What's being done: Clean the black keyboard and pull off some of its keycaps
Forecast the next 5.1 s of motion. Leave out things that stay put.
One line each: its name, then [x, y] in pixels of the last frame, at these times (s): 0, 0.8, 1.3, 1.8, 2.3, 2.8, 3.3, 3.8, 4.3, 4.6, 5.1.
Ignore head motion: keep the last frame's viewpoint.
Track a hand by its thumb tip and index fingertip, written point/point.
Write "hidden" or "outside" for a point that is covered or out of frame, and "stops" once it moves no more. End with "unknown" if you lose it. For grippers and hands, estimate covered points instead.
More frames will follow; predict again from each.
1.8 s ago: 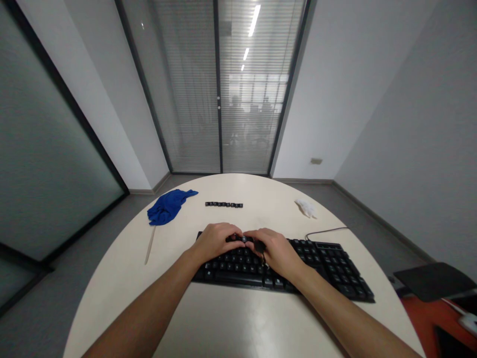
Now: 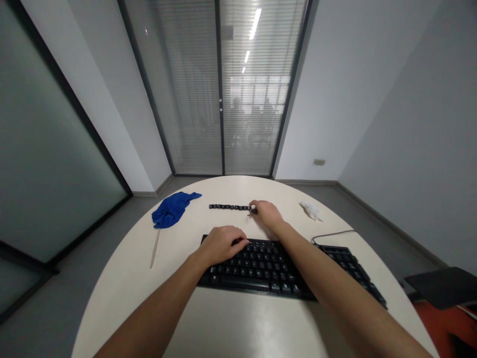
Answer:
wire keycap puller with black handle: [254, 210] [291, 218] [290, 226] [285, 234] [288, 227] [288, 225] [276, 231] [279, 237] [278, 234] stops
black keycap: hidden hidden hidden hidden hidden [275, 239] hidden hidden hidden hidden [262, 246]
left hand: [246, 241]/[244, 243] [246, 241]/[243, 243] [246, 241]/[244, 243] [246, 241]/[244, 243] [246, 241]/[244, 244] [251, 246]/[245, 247] [262, 248]/[261, 241] [259, 249]/[260, 243] [259, 250]/[261, 244] [261, 250]/[264, 245] [264, 251]/[266, 246]
right hand: [252, 213]/[250, 207] [278, 221]/[279, 224] [281, 232]/[285, 239] [278, 239]/[281, 245] [280, 234]/[285, 243] [276, 230]/[276, 237] [265, 236]/[261, 238] [266, 239]/[259, 243] [265, 238]/[259, 237] [267, 236]/[262, 228] [266, 236]/[261, 232]

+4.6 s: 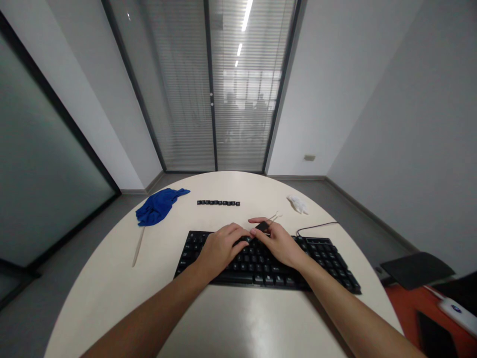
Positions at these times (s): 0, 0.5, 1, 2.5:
wire keycap puller with black handle: [263, 226] [262, 227] [261, 232] [259, 213]
black keycap: hidden [247, 240] [244, 234] [253, 216]
left hand: [246, 243]/[250, 239] [249, 244]/[252, 239] [243, 239]/[241, 234] [247, 248]/[244, 245]
right hand: [252, 230]/[248, 222] [251, 230]/[247, 226] [254, 234]/[248, 231] [257, 216]/[256, 214]

